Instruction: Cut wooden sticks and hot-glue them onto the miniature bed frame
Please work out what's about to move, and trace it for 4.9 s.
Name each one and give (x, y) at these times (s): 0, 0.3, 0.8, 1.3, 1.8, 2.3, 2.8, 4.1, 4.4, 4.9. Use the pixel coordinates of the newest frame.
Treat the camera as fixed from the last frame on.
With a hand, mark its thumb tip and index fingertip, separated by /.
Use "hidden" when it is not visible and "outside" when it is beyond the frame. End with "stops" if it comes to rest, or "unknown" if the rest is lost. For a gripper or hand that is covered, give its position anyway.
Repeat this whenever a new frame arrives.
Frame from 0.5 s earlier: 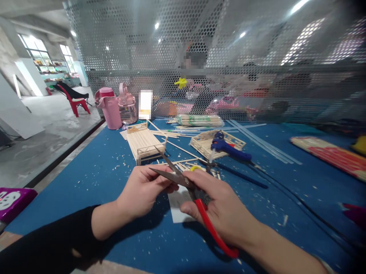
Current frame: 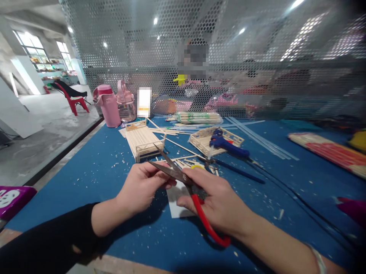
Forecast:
red and yellow handled scissors: (190, 188) (194, 184) (190, 186) (190, 189) (191, 189) hidden hidden (278, 210) stops
miniature wooden bed frame: (143, 142) (143, 142) (143, 142) (143, 142) (143, 142) (143, 142) (143, 142) (169, 138) (166, 142) (164, 142)
short wooden stick piece: (169, 169) (169, 169) (169, 169) (170, 169) (171, 169) (173, 170) (179, 177) (188, 160) (161, 157) (158, 154)
left hand: (178, 170)/(178, 177) (175, 166)/(173, 173) (178, 171)/(175, 178) (178, 170)/(178, 182) (178, 168)/(177, 177) (178, 168)/(173, 172) (188, 179)/(181, 185) (160, 149)/(160, 145) (169, 160)/(166, 155) (167, 159)/(165, 154)
right hand: (174, 198)/(177, 179) (178, 195)/(177, 176) (173, 207)/(175, 173) (176, 205)/(175, 181) (175, 200)/(176, 180) unknown

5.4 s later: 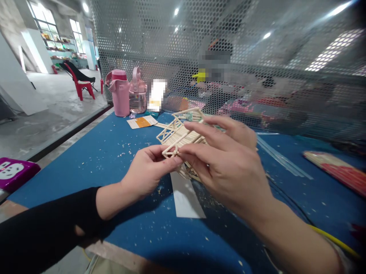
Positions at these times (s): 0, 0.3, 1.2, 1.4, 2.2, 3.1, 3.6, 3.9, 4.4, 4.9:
miniature wooden bed frame: (185, 139) (187, 138) (188, 144) (186, 145) (186, 148) (182, 149) stops
left hand: (187, 159)/(184, 155) (184, 158)/(184, 154) (179, 152)/(167, 130) (179, 150)/(167, 130) (178, 153)/(168, 132) (178, 154)/(169, 132) (180, 151)/(166, 133) (180, 155)/(168, 133) (178, 154)/(169, 132) (176, 150)/(183, 151)

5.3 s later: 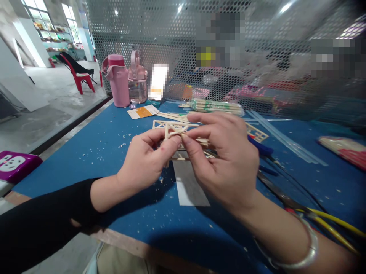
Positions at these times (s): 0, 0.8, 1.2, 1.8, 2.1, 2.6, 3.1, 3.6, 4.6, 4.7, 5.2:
miniature wooden bed frame: (183, 136) (201, 126) (201, 125) (193, 122) (194, 121) (194, 124) (190, 130) stops
short wooden stick piece: (182, 133) (228, 115) (206, 124) (185, 140) (186, 141) (189, 148) (189, 154) (187, 155) (186, 154) stops
left hand: (180, 137)/(186, 143) (186, 134)/(186, 139) (198, 150)/(194, 141) (196, 146)/(191, 143) (195, 146)/(194, 143) (200, 155)/(193, 150) (196, 160)/(195, 155) (191, 159)/(191, 159) (188, 156)/(188, 157) (188, 155)/(187, 157) (192, 158)/(193, 155)
right hand: (187, 136)/(184, 140) (225, 118)/(221, 118) (210, 122)/(207, 125) (192, 137)/(187, 138) (195, 137)/(187, 139) (198, 147)/(191, 145) (197, 151)/(190, 152) (195, 154)/(189, 155) (193, 152)/(190, 151) (192, 153)/(189, 152) (194, 152)/(185, 149)

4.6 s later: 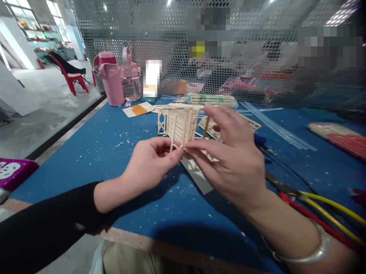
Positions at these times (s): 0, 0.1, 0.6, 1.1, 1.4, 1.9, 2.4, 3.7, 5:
left hand: (185, 150)/(185, 151) (185, 149)/(184, 151) (189, 152)/(190, 148) (190, 154)/(188, 150) (190, 154)/(190, 150) (194, 153)/(190, 151) (195, 153)/(188, 149) (187, 149)/(185, 147) (191, 154)/(188, 145)

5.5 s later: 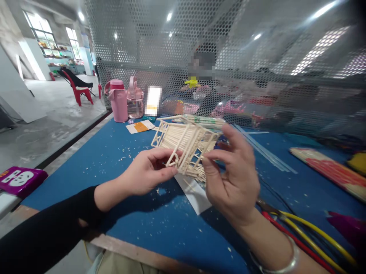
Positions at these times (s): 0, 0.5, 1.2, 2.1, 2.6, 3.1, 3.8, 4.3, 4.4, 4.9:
miniature wooden bed frame: (183, 145) (178, 146) (187, 146) (184, 156) (182, 161) stops
short wooden stick piece: (201, 158) (204, 153) (207, 148) (182, 159) stops
left hand: (179, 170)/(186, 156) (165, 161)/(177, 148) (173, 139)/(176, 141) (182, 159)/(186, 156) (179, 156)/(187, 161) (179, 158)/(182, 163) (181, 156)/(183, 165) (182, 157)/(182, 167) (182, 158)/(182, 166) (183, 157)/(183, 162)
right hand: (202, 160)/(199, 158) (194, 156)/(191, 156) (207, 152)/(205, 151) (188, 160)/(185, 159) (186, 160)/(184, 157) (184, 156)/(184, 158) (185, 158)/(182, 159) stops

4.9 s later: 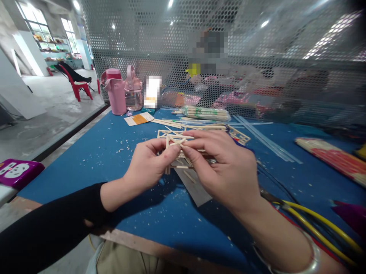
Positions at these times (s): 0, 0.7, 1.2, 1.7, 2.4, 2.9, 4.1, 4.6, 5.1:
short wooden stick piece: (181, 144) (182, 146) (183, 146) (182, 147) (182, 144) (179, 144) (181, 144) (179, 146) (170, 189)
left hand: (182, 144)/(183, 150) (182, 147)/(185, 153) (183, 148)/(183, 153) (182, 149)/(183, 153) (180, 143)/(181, 149) (180, 146)/(181, 147) (180, 146)/(183, 146) (178, 143)/(184, 146) (179, 141)/(185, 143)

